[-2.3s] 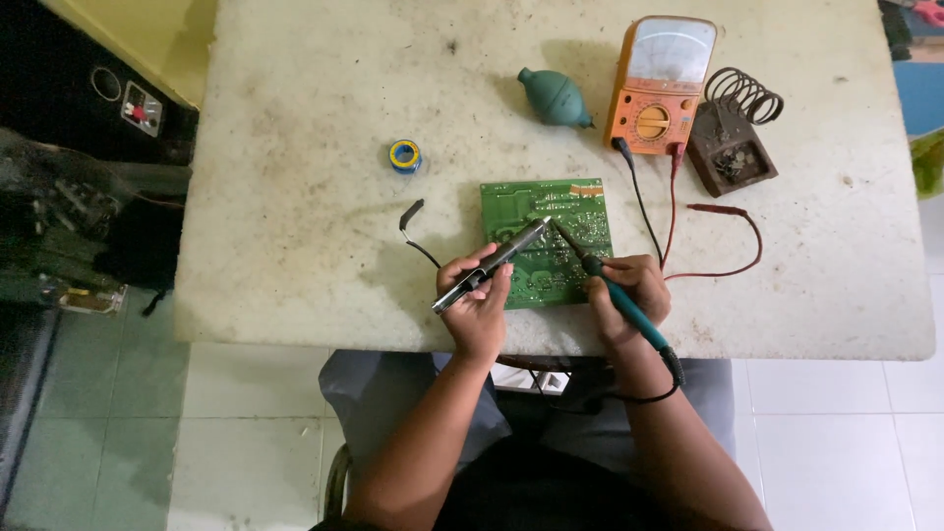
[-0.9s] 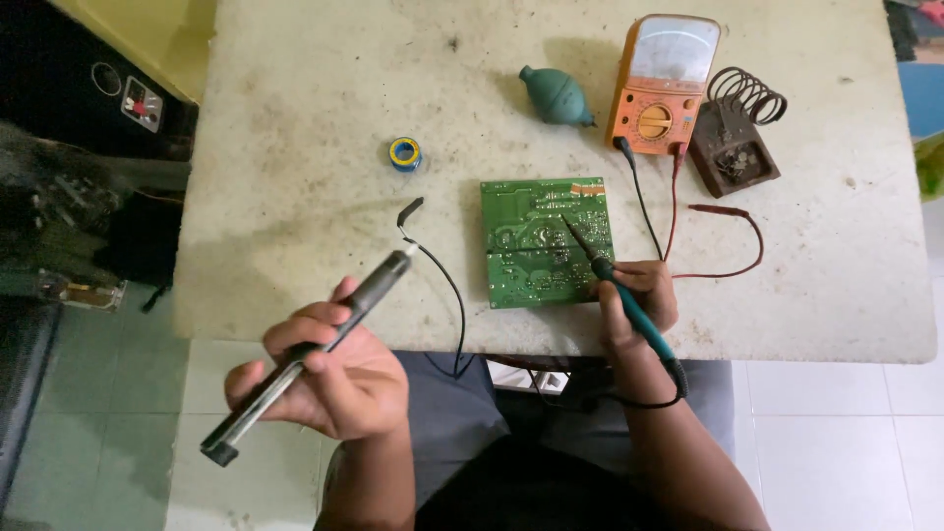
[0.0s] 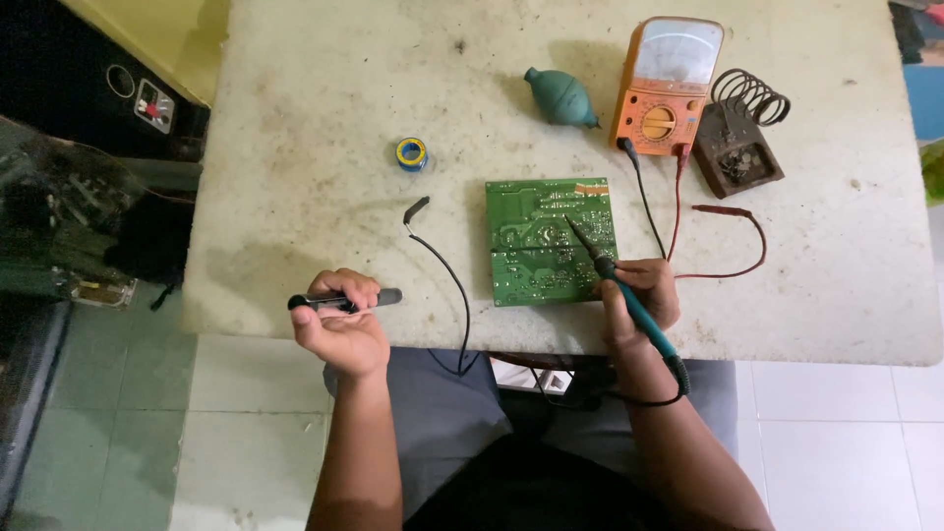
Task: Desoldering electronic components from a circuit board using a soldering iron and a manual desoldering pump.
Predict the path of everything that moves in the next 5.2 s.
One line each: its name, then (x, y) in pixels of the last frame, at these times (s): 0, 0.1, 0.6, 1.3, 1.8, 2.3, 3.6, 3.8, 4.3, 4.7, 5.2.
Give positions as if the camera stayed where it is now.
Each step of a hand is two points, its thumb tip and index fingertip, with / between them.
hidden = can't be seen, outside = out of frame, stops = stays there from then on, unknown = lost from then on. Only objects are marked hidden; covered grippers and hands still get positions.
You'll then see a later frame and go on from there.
black and silver desoldering pump: (345, 299) (350, 298) (350, 298) (364, 283) (337, 281) (472, 268) (489, 234) stops
left hand: (290, 311)/(351, 302) (302, 308)/(358, 297) (303, 308)/(359, 300) (363, 283)/(345, 268) (354, 277)/(343, 267) (494, 271)/(469, 254) (502, 242)/(486, 223) stops

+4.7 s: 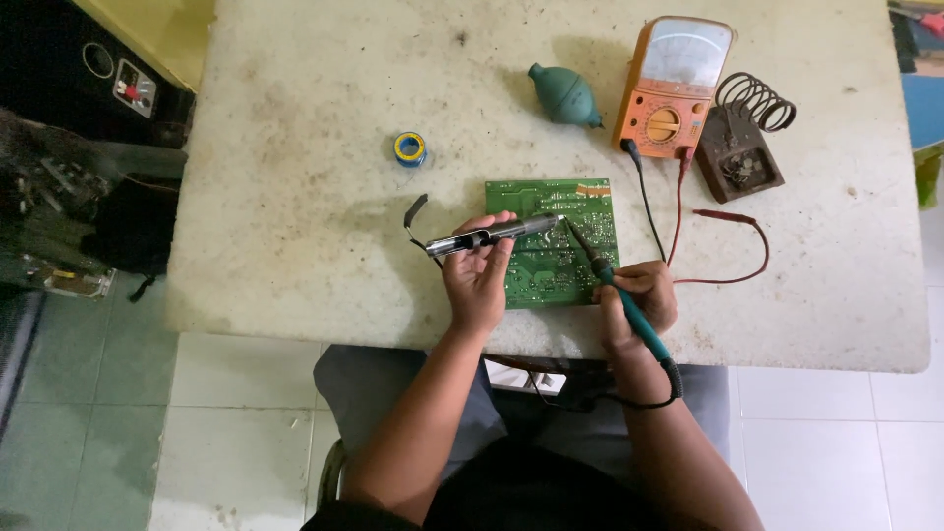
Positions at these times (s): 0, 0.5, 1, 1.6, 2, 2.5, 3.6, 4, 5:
black and silver desoldering pump: (494, 233) (495, 232) (496, 235) (306, 298) (296, 296) (341, 274) (332, 237) (343, 250) (351, 244)
left hand: (509, 242)/(492, 222) (509, 241)/(494, 220) (508, 241)/(495, 225) (303, 316)/(277, 292) (310, 285)/(263, 277) (363, 273)/(283, 276) (357, 239)/(306, 222) (372, 250)/(321, 218) (343, 240)/(336, 227)

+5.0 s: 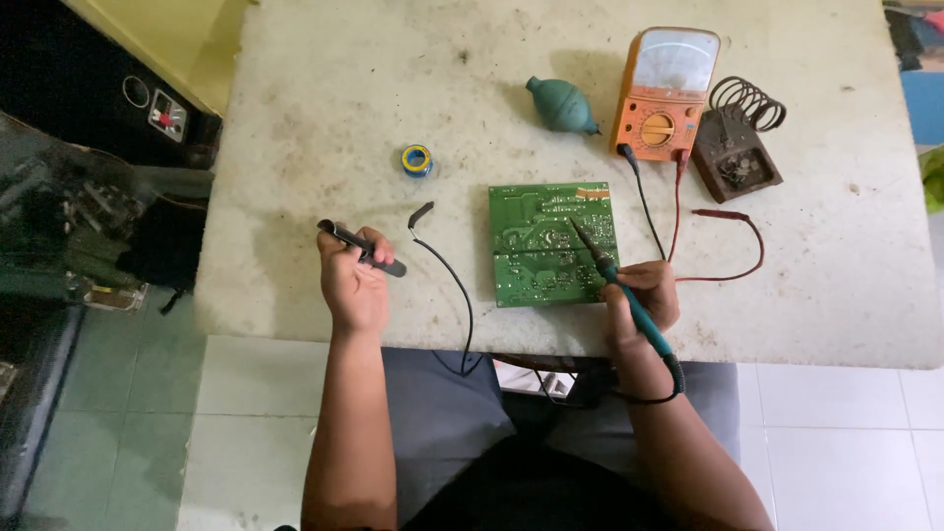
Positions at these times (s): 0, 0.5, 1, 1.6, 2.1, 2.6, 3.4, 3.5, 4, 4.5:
black and silver desoldering pump: (363, 248) (340, 254) (307, 287) (498, 293) (533, 309) (513, 302) (511, 299) (512, 299) (405, 362) (380, 314)
teal-handled soldering iron: (625, 295) (626, 297) (629, 292) (617, 303) (635, 320) stops
left hand: (355, 244)/(349, 232) (355, 250)/(355, 240) (320, 284)/(297, 272) (518, 298)/(499, 275) (557, 322)/(546, 300) (531, 310)/(517, 288) (531, 304)/(515, 283) (532, 304)/(519, 284) (422, 380)/(425, 354) (340, 347)/(403, 319)
right hand: (614, 281)/(624, 281) (615, 281)/(625, 284) (611, 283)/(623, 283) (603, 295)/(616, 290) (621, 308)/(630, 308) (615, 312)/(621, 307) stops

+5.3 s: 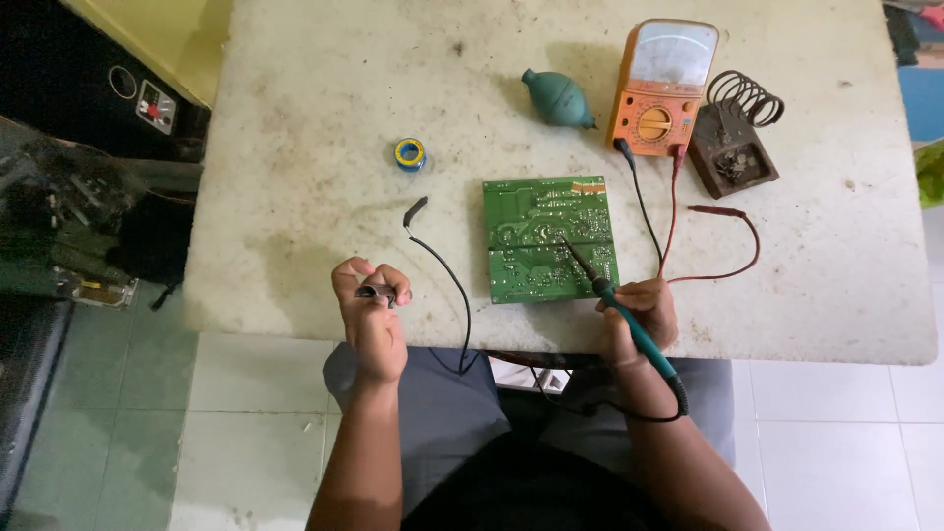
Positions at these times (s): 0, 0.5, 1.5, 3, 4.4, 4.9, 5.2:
black and silver desoldering pump: (378, 294) (361, 289) (536, 279) (555, 275) (365, 308) (368, 298) (350, 298)
teal-handled soldering iron: (625, 314) (628, 313) (649, 302) (667, 308) stops
left hand: (386, 298)/(370, 272) (385, 288)/(387, 277) (544, 286)/(534, 270) (580, 279)/(565, 261) (330, 320)/(387, 317) (371, 298)/(377, 291) (343, 293)/(349, 288)
right hand: (608, 306)/(618, 301) (612, 304)/(622, 301) (650, 311)/(646, 284) (643, 295)/(651, 288) (652, 294)/(660, 288) stops

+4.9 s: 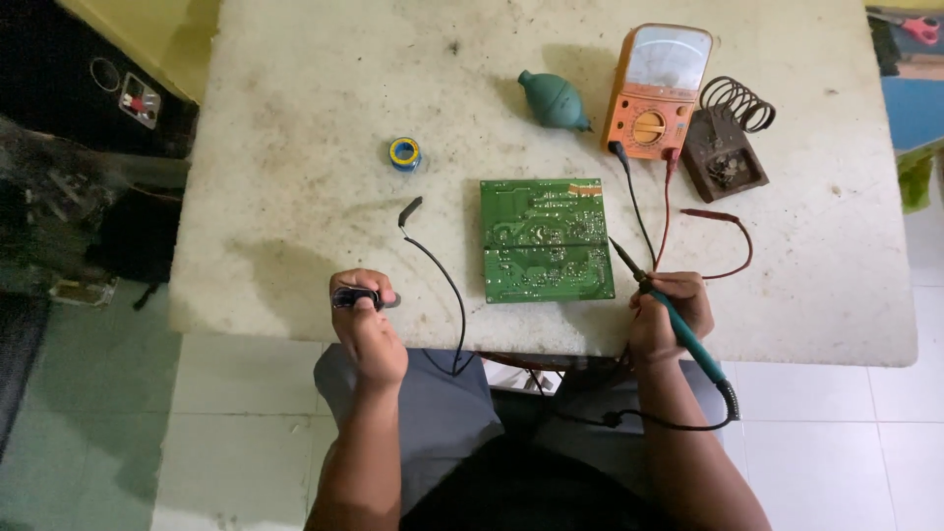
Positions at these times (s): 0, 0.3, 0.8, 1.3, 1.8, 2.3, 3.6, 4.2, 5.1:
black and silver desoldering pump: (364, 298) (345, 298) (306, 316) (536, 290) (552, 287) (558, 288) (561, 284) (442, 309) (351, 297)
left hand: (367, 298)/(373, 292) (338, 293)/(345, 288) (325, 301)/(310, 297) (554, 297)/(535, 286) (573, 293)/(553, 280) (581, 296)/(565, 283) (586, 291)/(567, 276) (448, 322)/(364, 307) (365, 287)/(296, 292)

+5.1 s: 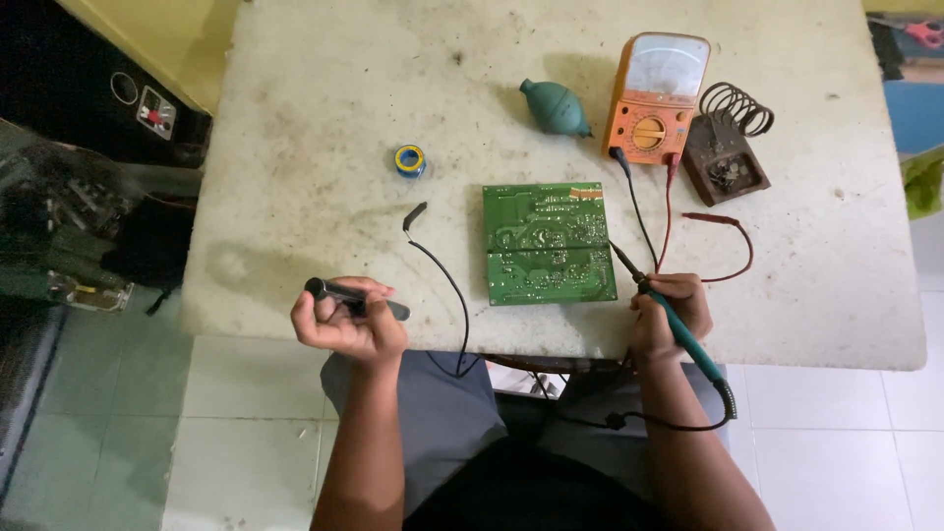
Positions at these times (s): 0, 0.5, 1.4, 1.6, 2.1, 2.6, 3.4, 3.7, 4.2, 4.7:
black and silver desoldering pump: (357, 299) (361, 277) (363, 278) (361, 281) (321, 304) (422, 301) (484, 254) stops
teal-handled soldering iron: (667, 308) (666, 307) (669, 307) (669, 307) (669, 309) (671, 310) (659, 302) (626, 273) (605, 279) (601, 280)
left hand: (370, 290)/(303, 294) (382, 276)/(326, 260) (365, 282)/(310, 267) (371, 285)/(338, 264) (349, 305)/(315, 289) (431, 304)/(427, 282) (508, 256)/(489, 232) (518, 258)/(500, 238) (514, 258)/(494, 238) (509, 260)/(489, 239)
right hand: (647, 295)/(655, 289) (643, 295)/(656, 290) (647, 298)/(657, 291) (647, 299)/(657, 292) (646, 300)/(657, 290) (650, 300)/(659, 293) (642, 291)/(650, 280) (599, 261)/(616, 253) (583, 265)/(595, 261) (580, 265)/(590, 262)

